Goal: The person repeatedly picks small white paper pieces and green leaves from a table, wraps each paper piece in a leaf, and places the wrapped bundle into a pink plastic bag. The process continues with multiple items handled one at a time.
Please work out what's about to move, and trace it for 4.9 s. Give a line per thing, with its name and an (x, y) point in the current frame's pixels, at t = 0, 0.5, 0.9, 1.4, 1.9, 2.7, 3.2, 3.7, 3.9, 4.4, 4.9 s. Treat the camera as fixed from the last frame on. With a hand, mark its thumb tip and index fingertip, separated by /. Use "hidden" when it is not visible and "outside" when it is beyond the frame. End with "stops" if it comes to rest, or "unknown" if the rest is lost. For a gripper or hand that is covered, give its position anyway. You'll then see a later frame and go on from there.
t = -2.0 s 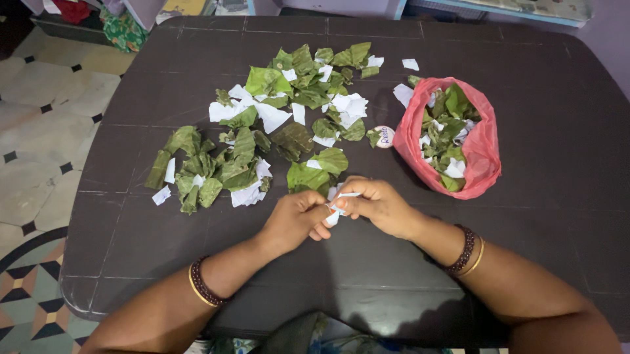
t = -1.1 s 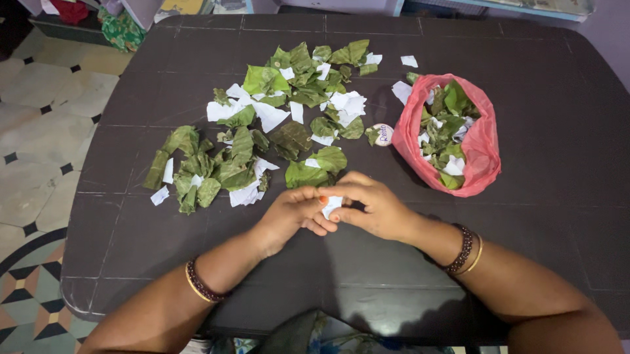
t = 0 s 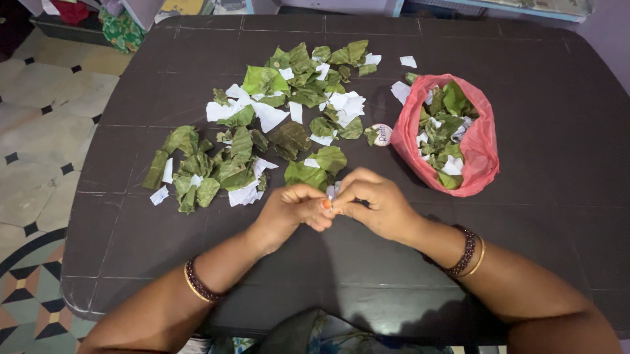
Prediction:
large light green leaf: (303, 174) (303, 174) (303, 174) (303, 174) (303, 174) (303, 174) (303, 174) (303, 174) (300, 187) (301, 192) (307, 195)
left hand: (322, 201)/(328, 204) (325, 204)/(329, 207) (322, 204)/(333, 210) (323, 203)/(332, 208) (323, 210)/(328, 216) (321, 210)/(337, 199) (309, 202)/(318, 174) (305, 202)/(298, 180) (307, 200)/(294, 185) (299, 190)/(290, 182) (311, 206)/(312, 194)
right hand: (338, 208)/(336, 201) (337, 208)/(339, 201) (340, 208)/(337, 200) (341, 205)/(335, 197) (334, 217)/(330, 209) (362, 182)/(363, 180) (411, 144)/(409, 127) (331, 204)/(319, 182) (335, 206)/(330, 195) (334, 202)/(329, 187) (334, 207)/(333, 174)

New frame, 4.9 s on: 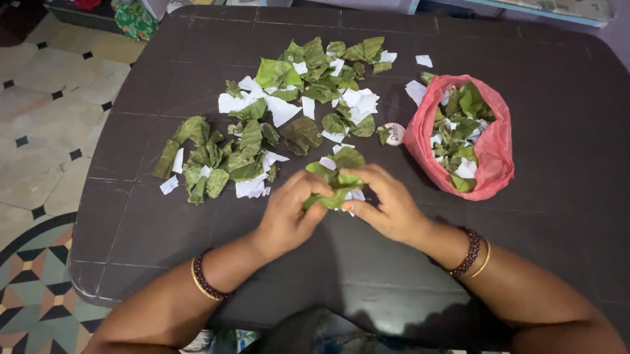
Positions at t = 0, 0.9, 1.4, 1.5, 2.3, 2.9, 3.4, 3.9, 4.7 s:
large light green leaf: (333, 191) (349, 203) (356, 188) (357, 189) (350, 196) (350, 205) (349, 204) (346, 197) (344, 204)
left hand: (324, 203)/(326, 191) (330, 201)/(336, 186) (334, 198)/(334, 194) (337, 200)/(332, 191) (339, 207)/(333, 173) (331, 206)/(332, 173) (338, 203)/(336, 196) (337, 204)/(340, 201) (326, 200)/(330, 192)
right hand: (347, 206)/(347, 172) (362, 197)/(348, 193) (349, 195)/(355, 181) (350, 195)/(355, 181) (350, 192)/(349, 190) (356, 196)/(346, 195) (346, 203)/(348, 193) (348, 204)/(346, 182) (350, 202)/(339, 196)

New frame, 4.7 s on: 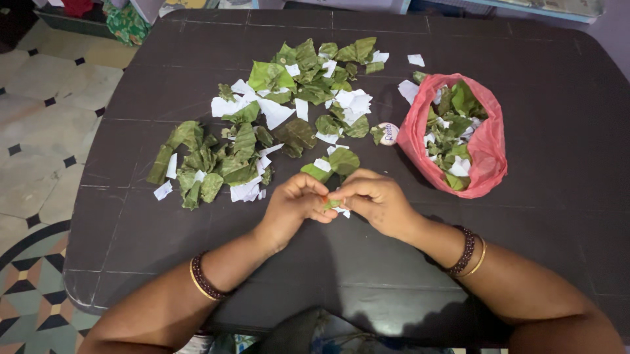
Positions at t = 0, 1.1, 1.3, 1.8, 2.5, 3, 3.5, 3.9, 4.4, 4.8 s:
large light green leaf: (333, 204) (336, 200) (335, 198) (336, 191) (340, 202) (340, 207) (341, 201) hidden hidden hidden
oval green leaf piece: (314, 172) (314, 172) (314, 172) (314, 172) (314, 172) (314, 172) (314, 172) (314, 172) (322, 181) (329, 187)
small white paper slip: (322, 165) (322, 165) (322, 165) (322, 165) (322, 165) (322, 165) (322, 165) (322, 165) (322, 165) (335, 174)
left hand: (320, 200)/(324, 192) (328, 200)/(333, 193) (329, 203)/(332, 198) (329, 196)/(337, 200) (330, 202)/(336, 205) (331, 207)/(339, 211) (332, 203)/(338, 208) (323, 196)/(322, 167) (322, 199)/(323, 178) (326, 204)/(325, 181)
right hand: (343, 202)/(333, 195) (342, 200)/(339, 194) (341, 203)/(338, 192) (345, 197)/(343, 190) (344, 208)/(338, 196) (342, 218)/(350, 203) (342, 214)/(344, 194) (407, 157)/(409, 151) (460, 140)/(461, 130) (353, 186)/(350, 153)

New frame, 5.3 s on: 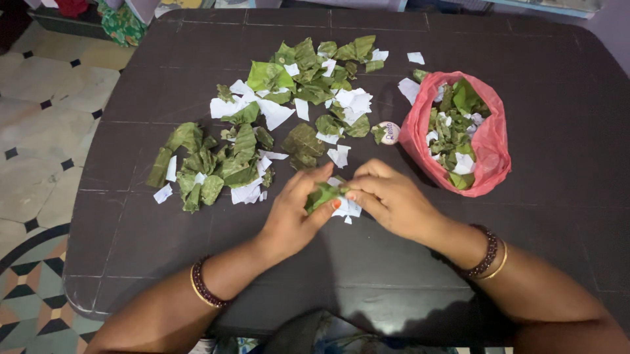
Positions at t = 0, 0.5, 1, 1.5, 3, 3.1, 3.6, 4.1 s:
round olive green leaf: (325, 196) (339, 206) (332, 199) (338, 195) (340, 208) (339, 208) (325, 191) (318, 190)
left hand: (333, 204)/(326, 169) (327, 206)/(335, 194) (331, 199)/(332, 203) (333, 200)/(340, 201) (333, 206)/(336, 209) (331, 204)/(338, 208) (327, 200)/(332, 171) (320, 192)/(325, 174)
right hand: (354, 199)/(346, 190) (349, 207)/(340, 200) (342, 202)/(341, 195) (341, 203)/(338, 187) (340, 219)/(336, 202) (343, 219)/(336, 198) (474, 121)/(465, 108) (431, 159)/(416, 146)

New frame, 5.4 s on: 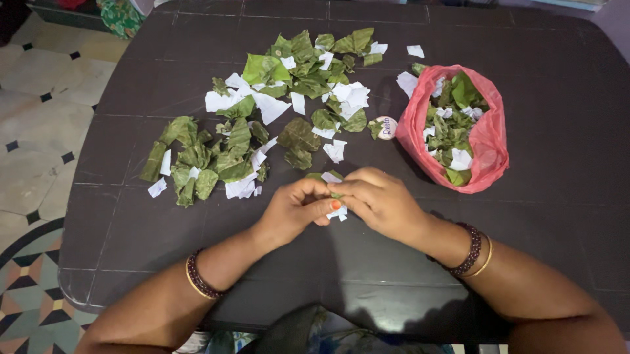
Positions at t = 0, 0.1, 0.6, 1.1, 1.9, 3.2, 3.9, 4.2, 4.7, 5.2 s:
oval green leaf piece: (319, 177) (319, 177) (319, 177) (330, 186) (325, 184) (329, 179) stops
small white paper slip: (331, 177) (331, 177) (331, 177) (331, 177) (334, 181) (339, 164) stops
white paper scrap: (337, 212) (337, 212) (337, 212) (337, 212) (337, 212) (334, 204) (334, 201) (333, 201) (328, 200) (329, 196)
left hand: (332, 204)/(334, 201) (332, 206)/(335, 197) (327, 201)/(332, 203) (321, 199)/(317, 172) (313, 192)/(318, 173) (326, 201)/(331, 198) (328, 198)/(332, 199) (324, 197)/(328, 198) (323, 196)/(328, 194) (330, 200)/(333, 196)
right hand: (342, 202)/(332, 186) (343, 201)/(333, 190) (339, 210)/(327, 191) (443, 124)/(442, 121) (337, 216)/(332, 188) (344, 197)/(334, 194) (345, 197)/(342, 195) (342, 202)/(341, 194) (341, 202)/(339, 197) (345, 197)/(346, 192)

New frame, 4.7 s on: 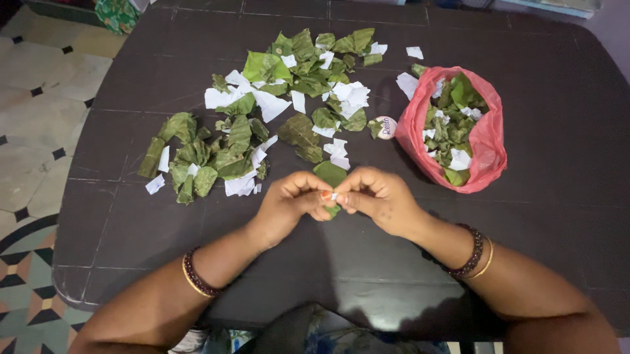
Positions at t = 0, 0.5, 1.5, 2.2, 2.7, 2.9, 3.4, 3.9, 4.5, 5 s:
small dark green leaf scrap: (374, 127) (374, 127) (374, 127) (376, 127) (365, 157) (360, 169) (335, 194) (337, 202) (338, 198) (338, 195)
left hand: (324, 194)/(328, 192) (330, 198)/(334, 195) (328, 199)/(340, 192) (314, 182)/(323, 174) (319, 187)/(327, 176) (321, 189)/(327, 179) (329, 200)/(333, 203) (329, 206)/(331, 201) (329, 206)/(330, 206) (331, 202)/(343, 196)
right hand: (341, 200)/(339, 195) (346, 195)/(347, 190) (366, 189)/(361, 179) (358, 162)/(366, 126) (377, 172)/(372, 167) (365, 173)/(358, 159) (346, 198)/(339, 186) (345, 207)/(343, 199) (336, 219)/(327, 194) (346, 201)/(340, 181)

